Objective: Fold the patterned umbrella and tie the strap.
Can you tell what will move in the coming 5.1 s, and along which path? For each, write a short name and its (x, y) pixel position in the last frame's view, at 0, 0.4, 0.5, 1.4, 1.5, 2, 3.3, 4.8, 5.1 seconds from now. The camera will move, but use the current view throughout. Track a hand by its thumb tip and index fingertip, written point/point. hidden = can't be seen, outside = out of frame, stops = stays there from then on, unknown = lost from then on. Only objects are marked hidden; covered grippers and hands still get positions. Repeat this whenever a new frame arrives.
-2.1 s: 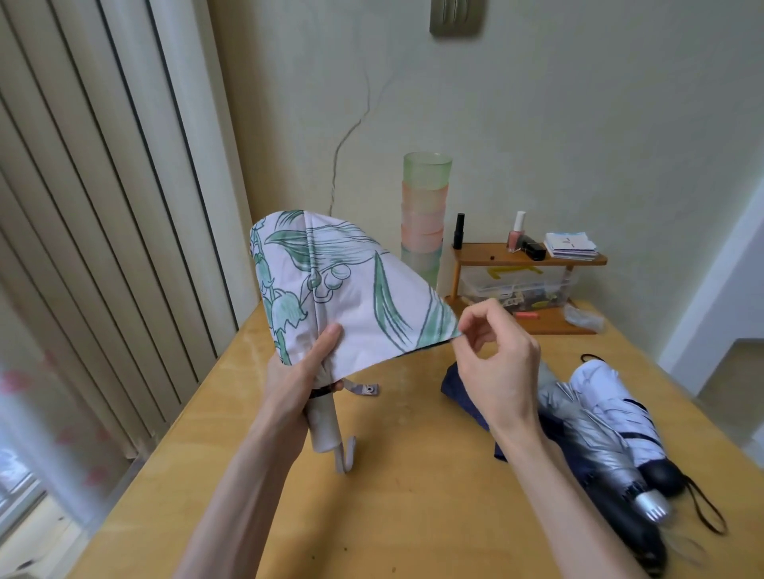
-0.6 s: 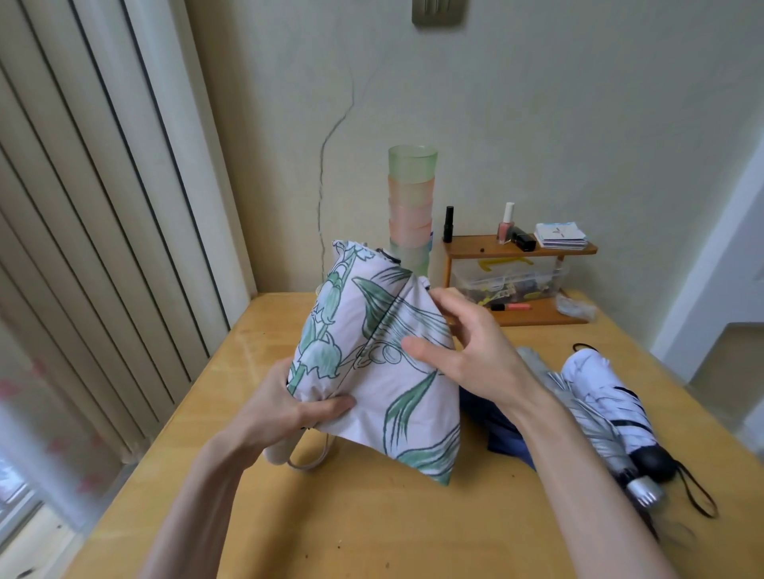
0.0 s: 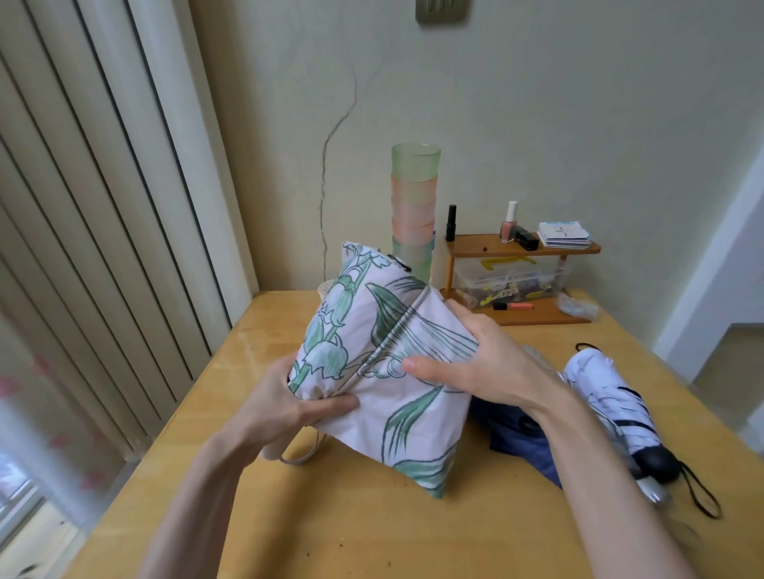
white folding umbrella with green floral print: (364, 358) (336, 344) (341, 347) (331, 338) (325, 336) (328, 338) (350, 339) (336, 322) (334, 314)
left hand: (350, 404)/(346, 366) (327, 388)/(321, 351) (329, 395)/(325, 356) (321, 384)/(312, 348) (317, 380)/(307, 348) (316, 380)/(309, 352) (340, 392)/(333, 357) (331, 363)/(318, 348) (335, 360)/(317, 330)
right hand: (413, 366)/(409, 333) (433, 363)/(435, 362) (426, 370)/(427, 375) (431, 344)/(426, 344) (432, 336)/(433, 334) (453, 323)/(442, 325) (447, 346)/(445, 351) (457, 295)/(456, 286) (463, 289)/(458, 295)

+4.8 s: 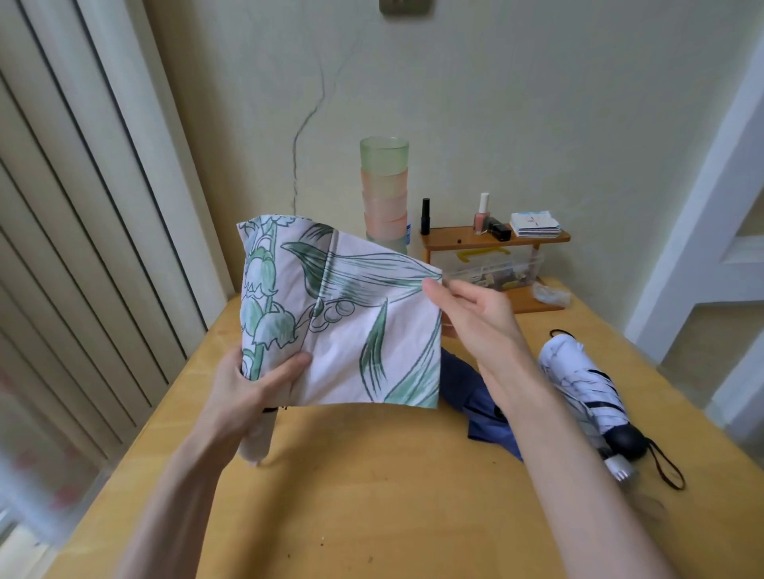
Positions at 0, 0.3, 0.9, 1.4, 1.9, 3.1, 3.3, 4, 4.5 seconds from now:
white folding umbrella with green floral print: (308, 320) (305, 313) (318, 310) (313, 306) (322, 312) (347, 318) (343, 315) (352, 290) (362, 306)
left hand: (305, 362)/(292, 348) (309, 358)/(289, 330) (323, 353)/(302, 335) (323, 342)/(297, 325) (341, 345)/(308, 331) (365, 391)/(349, 384) (377, 367)/(350, 375) (346, 336)/(323, 307) (310, 326)/(292, 292)
right hand: (428, 287)/(428, 279) (434, 281)/(429, 287) (433, 281)/(445, 318) (434, 290)/(454, 331) (420, 282)/(456, 320) (355, 212)/(378, 226) (362, 212)/(383, 223) (373, 202)/(403, 219) (371, 211)/(405, 233)

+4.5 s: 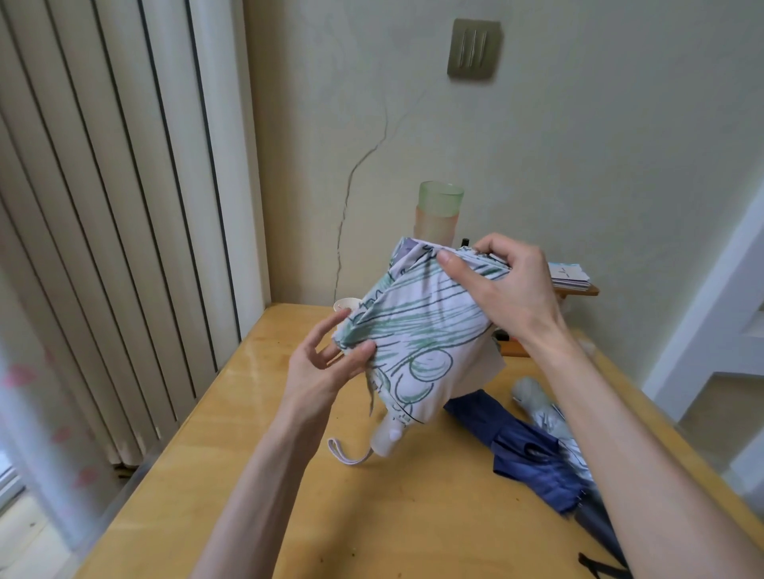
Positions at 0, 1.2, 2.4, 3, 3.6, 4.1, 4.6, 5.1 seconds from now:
white folding umbrella with green floral print: (420, 334) (426, 370) (431, 376) (403, 364) (360, 340) (363, 342) (361, 338) (363, 351)
left hand: (371, 346)/(352, 312) (442, 391)/(403, 328) (444, 431)/(423, 398) (428, 414)/(409, 392) (386, 380)/(374, 374) (393, 372)/(382, 366) (385, 369)/(375, 364) (369, 401)/(351, 374)
right hand: (443, 252)/(467, 274) (387, 302)/(382, 282) (395, 296)/(420, 304) (389, 304)/(392, 264) (415, 358)/(427, 320) (442, 356)/(442, 332) (473, 352)/(481, 344) (442, 368)/(436, 315)

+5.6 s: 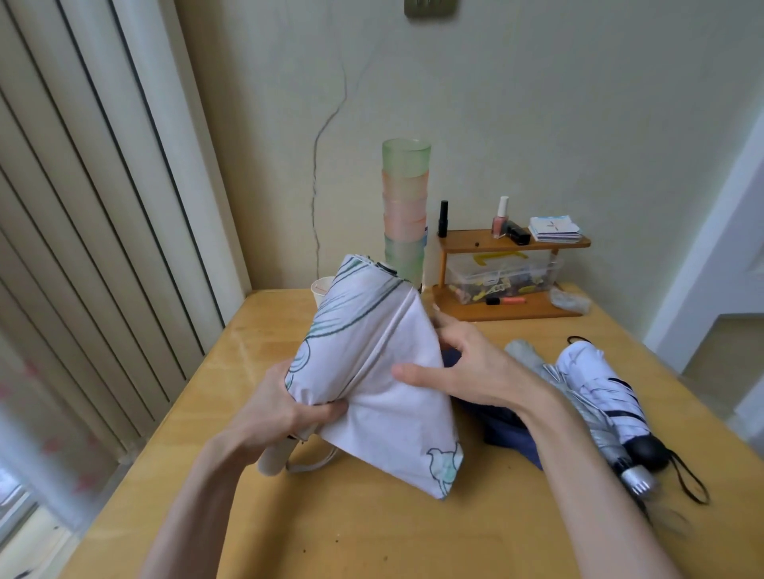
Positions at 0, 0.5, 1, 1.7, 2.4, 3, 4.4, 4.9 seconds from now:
white folding umbrella with green floral print: (358, 358) (361, 362) (347, 357) (341, 352) (326, 350) (327, 342) (322, 334) (321, 325)
left hand: (344, 411)/(337, 380) (340, 417)/(337, 376) (328, 404)/(324, 378) (323, 403)/(318, 371) (317, 400)/(303, 357) (309, 405)/(306, 370) (300, 392)/(292, 347) (307, 389)/(289, 338)
right hand: (391, 370)/(393, 352) (439, 371)/(432, 365) (438, 349)/(431, 361) (430, 349)/(432, 335) (425, 322)/(425, 347) (449, 335)/(431, 312) (426, 349)/(443, 347) (428, 324)/(433, 329)

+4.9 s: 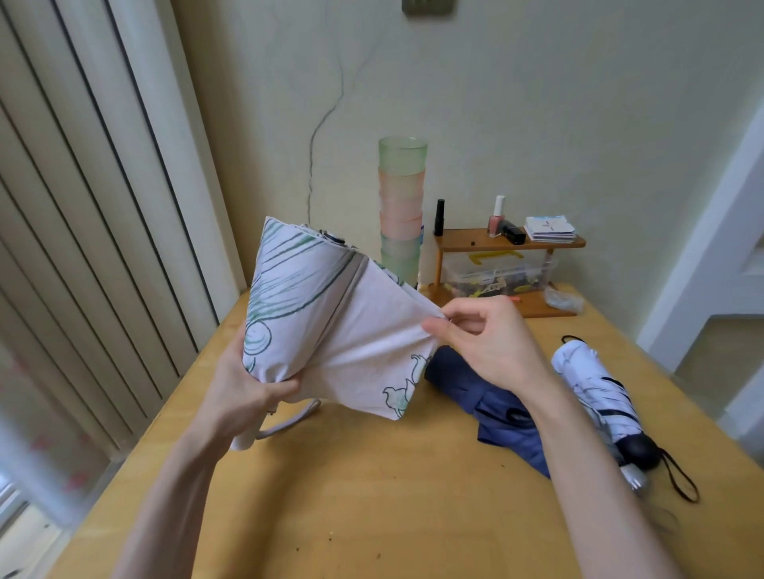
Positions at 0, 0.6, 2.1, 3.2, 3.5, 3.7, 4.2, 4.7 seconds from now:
white folding umbrella with green floral print: (315, 322) (315, 320) (326, 318) (343, 322) (349, 324) (349, 328) (358, 330) (338, 309)
left hand: (301, 387)/(283, 336) (305, 375)/(292, 336) (332, 359)/(296, 315) (348, 360)/(322, 335) (363, 363)/(329, 332) (363, 356)/(326, 323) (402, 396)/(385, 393) (358, 388)/(369, 379)
right hand: (423, 323)/(427, 328) (437, 315)/(444, 278) (440, 299)/(449, 274) (450, 275)/(464, 317) (470, 276)/(474, 318) (459, 277)/(473, 321) (324, 236)/(306, 217) (367, 199)/(380, 167)

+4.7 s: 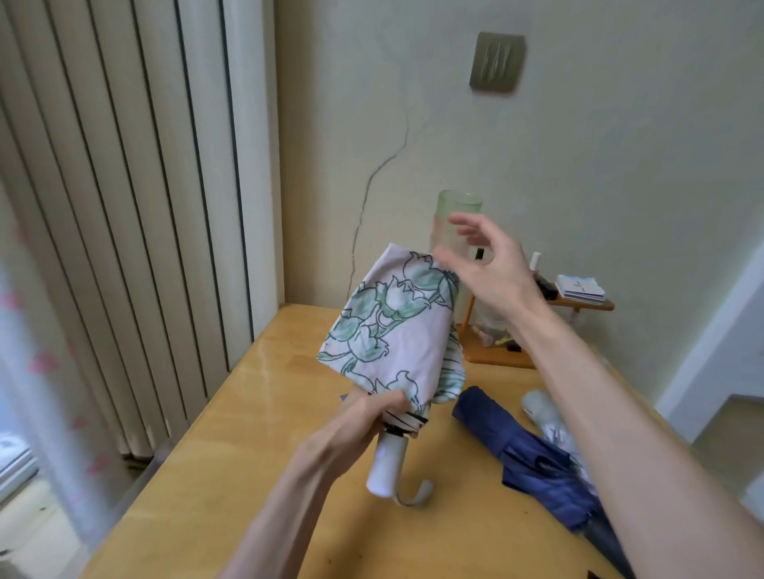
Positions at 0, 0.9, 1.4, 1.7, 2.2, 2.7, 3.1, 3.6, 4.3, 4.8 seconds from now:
white folding umbrella with green floral print: (396, 340) (435, 323) (439, 323) (449, 339) (443, 356) (438, 363) (411, 342) (395, 342) (388, 344) (386, 339)
left hand: (411, 414)/(414, 408) (396, 426)/(394, 343) (412, 395)/(379, 307) (445, 402)/(416, 304) (433, 422)/(432, 374) (440, 414)/(426, 384) (425, 387)/(418, 373) (410, 362)/(410, 355) (404, 362)/(402, 355) (400, 359)/(395, 351)
right hand: (437, 248)/(449, 221) (459, 245)/(475, 260) (468, 233)/(486, 249) (456, 253)/(469, 264) (443, 264)/(453, 274) (440, 267)/(447, 267) (449, 301)/(457, 285) (441, 398)/(440, 335) (435, 385)/(429, 348) (452, 367)/(462, 348)

